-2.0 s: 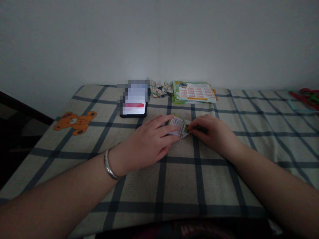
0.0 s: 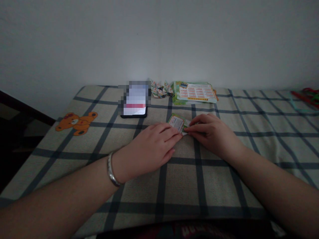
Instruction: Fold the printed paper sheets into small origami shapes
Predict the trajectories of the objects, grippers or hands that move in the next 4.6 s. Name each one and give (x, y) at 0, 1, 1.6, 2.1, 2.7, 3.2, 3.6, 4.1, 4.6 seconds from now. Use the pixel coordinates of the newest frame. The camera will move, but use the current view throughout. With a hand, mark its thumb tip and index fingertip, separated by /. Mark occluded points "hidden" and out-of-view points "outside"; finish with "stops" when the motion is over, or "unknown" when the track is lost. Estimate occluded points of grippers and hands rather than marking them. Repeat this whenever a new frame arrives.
left hand: (175, 149)/(183, 137) (177, 155)/(182, 138) (178, 154)/(183, 137) (177, 154)/(183, 139) (176, 151)/(182, 139) (174, 148)/(177, 141) (173, 148)/(176, 142) (174, 146)/(176, 141) (177, 143)/(175, 140)
right hand: (190, 133)/(185, 132) (193, 136)/(187, 135) (192, 139)/(186, 137) (195, 139)/(192, 138) (202, 135)/(199, 134) (205, 134)/(201, 134) (206, 129)/(205, 128) (195, 130)/(187, 125) (187, 139)/(185, 139)

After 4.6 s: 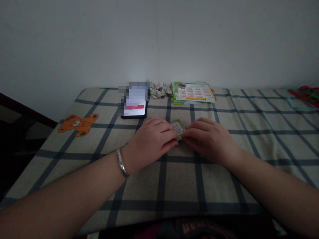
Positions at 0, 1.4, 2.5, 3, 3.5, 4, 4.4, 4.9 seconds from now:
left hand: (177, 142)/(174, 140) (170, 127)/(167, 134) (171, 145)/(178, 139) (171, 149)/(179, 140) (172, 149)/(179, 143) stops
right hand: (186, 139)/(184, 138) (191, 122)/(192, 119) (199, 127)/(190, 126) (194, 141)/(187, 141) (192, 137)/(186, 138) (190, 133)/(194, 134) (194, 136)/(188, 137) (192, 135)/(184, 133)

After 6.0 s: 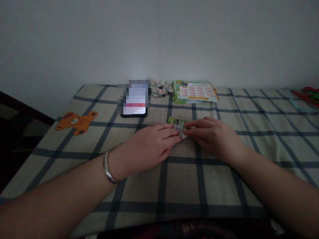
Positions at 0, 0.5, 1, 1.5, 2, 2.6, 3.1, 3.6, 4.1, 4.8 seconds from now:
right hand: (192, 135)/(185, 134) (191, 133)/(186, 133) (191, 133)/(185, 132) (190, 134)/(184, 132) (189, 134)/(191, 136) (186, 131)/(189, 132) (189, 133)/(188, 133) (190, 135)/(189, 135) (191, 136)/(188, 136) (190, 142)/(187, 141)

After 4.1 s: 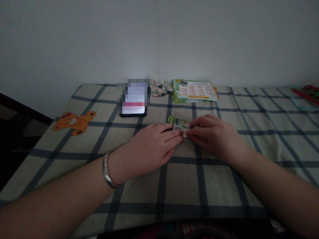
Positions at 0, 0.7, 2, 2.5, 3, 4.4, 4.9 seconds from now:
folded green and white printed paper: (180, 126) (180, 126) (182, 127) (183, 127) (183, 127) (181, 130) (185, 133)
left hand: (174, 149)/(184, 137) (175, 150)/(184, 139) (174, 151)/(183, 140) (172, 152)/(183, 140) (171, 151)/(182, 140) (172, 140)/(179, 129) (175, 142)/(181, 137)
right hand: (191, 135)/(188, 136) (190, 142)/(187, 141) unknown

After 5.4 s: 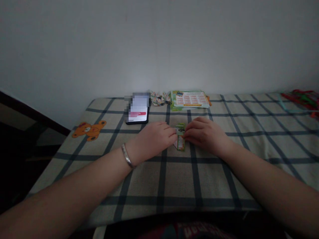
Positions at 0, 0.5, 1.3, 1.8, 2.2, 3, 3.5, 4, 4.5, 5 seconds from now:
left hand: (172, 139)/(174, 138) (171, 140)/(170, 138) (174, 146)/(173, 139) (172, 141)/(175, 138) (174, 142)/(173, 140) (176, 139)/(173, 137) (176, 136)/(172, 137) (173, 135)/(173, 135) (175, 137)/(178, 137) (172, 141)/(179, 139)
right hand: (185, 137)/(184, 138) (184, 138)/(181, 137) (183, 141)/(183, 140) (185, 140)/(184, 140) (184, 142)/(184, 143) (183, 138)/(182, 137) (182, 134)/(185, 135) (183, 134)/(183, 134) (183, 133)/(184, 133) (190, 130)/(184, 130)

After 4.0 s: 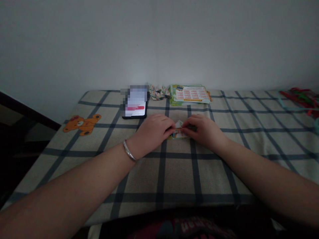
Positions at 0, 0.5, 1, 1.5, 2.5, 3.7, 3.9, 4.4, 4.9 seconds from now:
left hand: (173, 130)/(173, 131) (175, 133)/(178, 133) (172, 137)/(179, 134) (170, 137)/(178, 135) (168, 135)/(169, 136) (163, 135)/(164, 136) (164, 133)/(165, 134) (171, 130)/(175, 110) (171, 126)/(173, 125)
right hand: (183, 130)/(184, 130) (184, 128)/(184, 129) (191, 126)/(184, 126) (187, 134)/(181, 135) (194, 136)/(191, 136) (197, 126)/(196, 127) (191, 127)/(194, 125) (192, 125)/(193, 125) (191, 128)/(189, 129)

